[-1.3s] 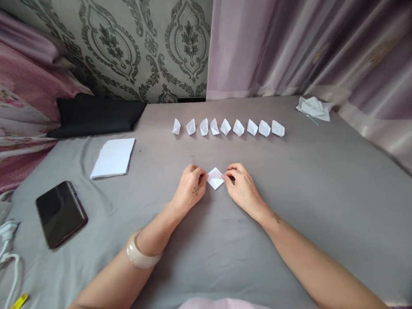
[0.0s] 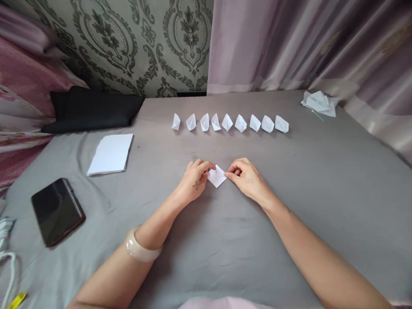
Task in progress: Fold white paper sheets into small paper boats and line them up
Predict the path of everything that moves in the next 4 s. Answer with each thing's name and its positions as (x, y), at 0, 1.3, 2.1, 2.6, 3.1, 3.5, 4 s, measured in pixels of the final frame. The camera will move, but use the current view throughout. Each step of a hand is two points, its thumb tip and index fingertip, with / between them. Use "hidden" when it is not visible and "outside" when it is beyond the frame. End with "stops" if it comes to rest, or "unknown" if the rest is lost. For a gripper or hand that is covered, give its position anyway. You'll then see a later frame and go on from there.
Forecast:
small folded white paper: (217, 176) (216, 176) (214, 176) (213, 173) (216, 164) (217, 170) (217, 175)
left hand: (206, 173)/(216, 170) (207, 189)/(212, 187) (192, 172)/(202, 175) (202, 166)/(206, 163) (214, 171)/(213, 173) (209, 174)/(213, 173) (206, 179)/(207, 184)
right hand: (226, 173)/(229, 175) (222, 188)/(214, 173) (217, 170)/(212, 161) (221, 167)/(222, 169) (221, 169)/(222, 168) (227, 170)/(222, 170) (230, 180)/(223, 182)

